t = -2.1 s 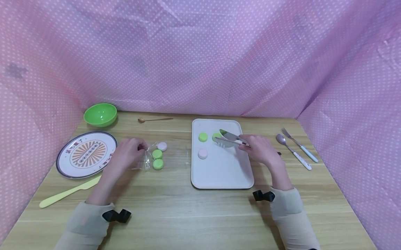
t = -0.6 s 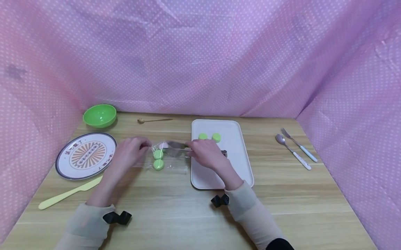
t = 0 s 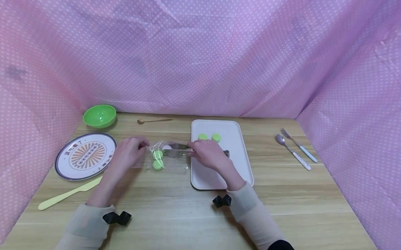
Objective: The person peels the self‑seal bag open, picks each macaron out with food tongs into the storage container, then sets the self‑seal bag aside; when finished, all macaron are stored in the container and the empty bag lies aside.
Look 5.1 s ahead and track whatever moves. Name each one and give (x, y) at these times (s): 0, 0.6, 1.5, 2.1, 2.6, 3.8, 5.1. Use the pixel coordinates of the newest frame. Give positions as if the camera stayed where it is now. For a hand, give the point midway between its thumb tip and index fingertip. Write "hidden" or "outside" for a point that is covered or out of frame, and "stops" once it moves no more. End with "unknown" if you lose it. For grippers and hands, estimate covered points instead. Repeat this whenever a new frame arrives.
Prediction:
metal food tongs: (184, 150) (192, 154) (239, 153) (238, 156) (238, 156) (193, 151) (190, 152)
pink macaron: (167, 149) (172, 154) (217, 152) (216, 154) (216, 154) hidden hidden
green macaron: (158, 155) (158, 155) (158, 155) (158, 155) (158, 155) (158, 155) (169, 153)
right hand: (188, 154) (194, 158) (240, 156) (240, 159) (240, 159) (195, 155) (192, 157)

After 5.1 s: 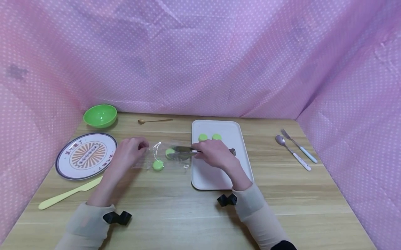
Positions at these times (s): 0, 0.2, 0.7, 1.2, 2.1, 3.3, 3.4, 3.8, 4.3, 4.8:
metal food tongs: (190, 151) (190, 151) (192, 151) (231, 142) (251, 143) (245, 142) (236, 142) (201, 147) (190, 156) (179, 160)
green macaron: (170, 153) (169, 153) (171, 152) (210, 137) (231, 139) hidden hidden (231, 139) stops
right hand: (192, 156) (192, 156) (194, 156) (232, 148) (253, 146) (246, 145) (238, 146) (204, 151) (192, 160) (184, 166)

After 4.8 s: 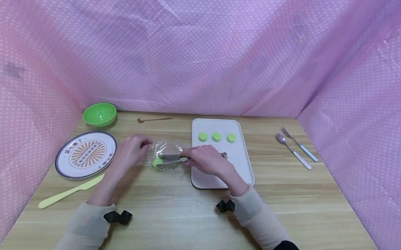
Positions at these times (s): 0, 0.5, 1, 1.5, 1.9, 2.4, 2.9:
metal food tongs: (179, 159) (188, 155) (185, 155) (199, 148) (248, 144) (255, 152) (255, 154)
green macaron: (158, 162) (166, 157) (165, 158) (178, 149) (227, 139) (235, 149) (234, 151)
right hand: (184, 165) (190, 160) (189, 161) (202, 153) (251, 147) (260, 157) (259, 159)

